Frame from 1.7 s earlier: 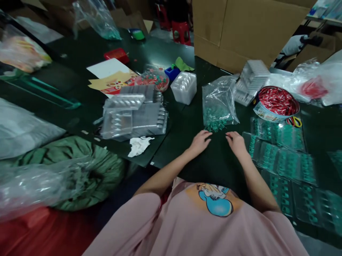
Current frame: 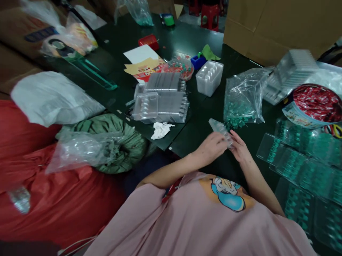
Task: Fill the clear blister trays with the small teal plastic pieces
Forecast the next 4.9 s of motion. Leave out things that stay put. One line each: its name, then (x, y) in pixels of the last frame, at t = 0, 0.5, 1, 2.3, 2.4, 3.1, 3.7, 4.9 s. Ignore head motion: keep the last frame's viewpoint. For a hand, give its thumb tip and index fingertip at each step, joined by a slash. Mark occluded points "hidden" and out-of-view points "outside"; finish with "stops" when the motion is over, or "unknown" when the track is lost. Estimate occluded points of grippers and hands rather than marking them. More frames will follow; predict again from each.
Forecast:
small stack of nested clear blister trays: (221, 132) (217, 155) (222, 159) (220, 160) (221, 160) (222, 160) (222, 160) (219, 158)
left hand: (224, 149)/(226, 145) (218, 141)/(219, 134) (227, 147)/(229, 138) (220, 147)/(223, 137) (221, 147)/(224, 137) (222, 148)/(225, 137) (226, 149)/(226, 140) (215, 149)/(218, 139)
right hand: (230, 139)/(229, 131) (224, 153)/(222, 148) (224, 155)/(227, 154) (221, 157)/(222, 156) (221, 157)/(223, 155) (222, 157)/(225, 153) (224, 154)/(225, 151) (231, 149)/(234, 147)

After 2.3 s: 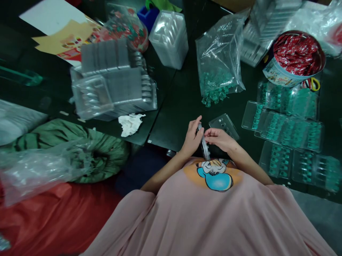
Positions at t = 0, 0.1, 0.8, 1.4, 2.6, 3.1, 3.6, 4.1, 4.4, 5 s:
small stack of nested clear blister trays: (204, 142) (204, 142) (205, 142) (205, 142) (201, 140) (183, 124) stops
clear blister tray: hidden hidden hidden hidden hidden (193, 122) (181, 99) stops
clear blister tray: hidden hidden hidden hidden (213, 134) (215, 127) (210, 126) (205, 130) (206, 134) (206, 135)
left hand: (202, 129)/(202, 117) (202, 129)/(203, 117) (204, 129)/(205, 116) (207, 129)/(206, 119) (197, 132)/(198, 120) (174, 121)/(176, 113) (164, 92)/(165, 85) (207, 135)/(205, 114) (208, 137)/(207, 115) (208, 137)/(208, 117)
right hand: (204, 139)/(205, 137) (204, 139)/(206, 136) (205, 139)/(208, 134) (206, 135)/(208, 132) (213, 128)/(216, 125) (220, 120)/(224, 117) (210, 122)/(215, 119) (204, 126)/(209, 123) (205, 128)/(207, 126) (205, 129)/(207, 127)

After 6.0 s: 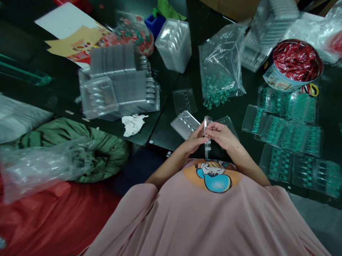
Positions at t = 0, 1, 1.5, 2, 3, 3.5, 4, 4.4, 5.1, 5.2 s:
small stack of nested clear blister trays: (185, 124) (185, 124) (185, 124) (185, 124) (185, 124) (185, 124) (185, 124) (175, 133) (178, 149) (187, 151)
clear blister tray: hidden hidden hidden hidden hidden (174, 93) (184, 100) stops
clear blister tray: (207, 137) (208, 137) (208, 137) (207, 137) (207, 137) (224, 128) (215, 130) (199, 125) (186, 117) (186, 117)
left hand: (209, 140)/(210, 119) (209, 139)/(210, 120) (209, 139)/(210, 120) (209, 139)/(210, 120) (209, 138)/(210, 120) (173, 94)/(174, 83) (174, 111)/(167, 100) (159, 130)/(164, 125) (174, 126)/(181, 125) (183, 129)/(192, 131)
right hand: (206, 132)/(207, 130) (207, 132)/(208, 130) (206, 132)/(208, 130) (206, 132)/(208, 130) (206, 132)/(209, 129) (229, 123)/(232, 120) (218, 126)/(220, 122) (196, 120)/(196, 115) (186, 129)/(184, 129) (193, 133)/(193, 132)

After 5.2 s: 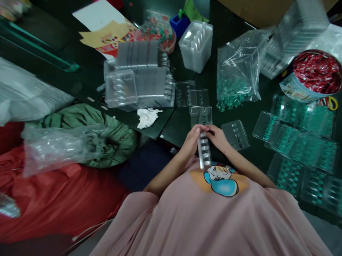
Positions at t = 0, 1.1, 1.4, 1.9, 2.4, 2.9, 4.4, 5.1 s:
small stack of nested clear blister trays: (204, 149) (219, 147) (208, 147) (207, 146) (211, 146) (211, 146) (166, 128) (162, 127)
clear blister tray: (201, 116) (201, 116) (201, 116) (201, 116) (201, 116) (201, 116) (201, 116) (183, 102)
clear blister tray: hidden hidden (230, 134) (212, 129) (217, 124) (217, 124) (217, 124) (196, 113)
clear blister tray: hidden hidden hidden hidden hidden hidden (231, 125) (247, 128)
left hand: (198, 126)/(206, 129) (216, 127)/(218, 120) (202, 125)/(207, 121) (200, 128)/(203, 120) (213, 129)/(214, 119) (213, 129)/(214, 119) (164, 111)/(169, 107) (194, 127)/(196, 124)
right hand: (205, 132)/(204, 131) (222, 142)/(224, 139) (236, 132)/(239, 129) (210, 123)/(211, 121) (211, 140)/(212, 136) (213, 142)/(213, 137) (241, 127)/(244, 122) (241, 137)/(241, 131)

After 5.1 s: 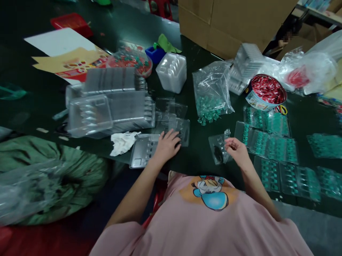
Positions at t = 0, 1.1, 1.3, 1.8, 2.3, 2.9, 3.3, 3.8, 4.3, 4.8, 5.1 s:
clear blister tray: (218, 149) (213, 147) (211, 150) (209, 149) (204, 149) (206, 155) stops
clear blister tray: (227, 141) (231, 149) (227, 146) stops
small teal plastic piece: hidden hidden hidden hidden (216, 124) (210, 138) (207, 141) (207, 141) (205, 144) (204, 148) (205, 150)
left hand: (179, 145)/(181, 142) (203, 160)/(199, 160) (203, 163)/(199, 162) (206, 152)/(201, 147) (192, 145)/(196, 143) (210, 142)/(210, 135) (209, 145)/(208, 136) (208, 145)/(205, 139) (206, 149)/(203, 130) (204, 152)/(209, 135) (204, 154)/(211, 138)
right hand: (225, 148)/(224, 142) (228, 145)/(227, 140) (224, 142)/(224, 136) (213, 125)/(212, 122) (216, 126)/(215, 124) (213, 138)/(211, 137) (209, 142)/(208, 142) (207, 142)/(209, 145) (207, 143)/(205, 144) (206, 152)/(205, 151) (205, 155)/(205, 154)

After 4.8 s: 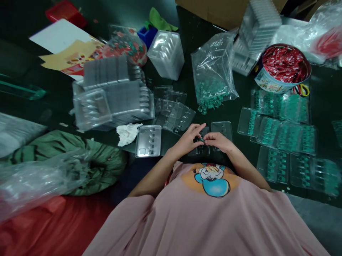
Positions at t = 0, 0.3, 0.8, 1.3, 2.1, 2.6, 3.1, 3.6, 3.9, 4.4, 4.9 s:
clear blister tray: (200, 148) (200, 148) (200, 148) (199, 141) (199, 141) (200, 141) (203, 142) stops
small teal plastic piece: hidden hidden hidden hidden hidden (206, 113) (205, 118) (213, 124) (215, 128) (217, 132) (220, 127)
left hand: (203, 143)/(207, 125) (202, 144)/(208, 128) (205, 142)/(206, 133) (199, 128)/(200, 122) (202, 132)/(205, 129) (203, 130)/(206, 128) (204, 120)/(204, 116) (213, 126)/(212, 120) (215, 131)/(214, 120) (216, 137)/(220, 128) (220, 125)/(219, 120)
right hand: (204, 143)/(204, 141) (204, 146)/(203, 144) (206, 139)/(207, 139) (208, 128)/(207, 127) (215, 127)/(216, 127) (208, 116)/(205, 113) (206, 119)/(205, 118) (215, 126)/(213, 123) (216, 130)/(216, 129) (216, 136)/(219, 135) (222, 128)/(225, 127)

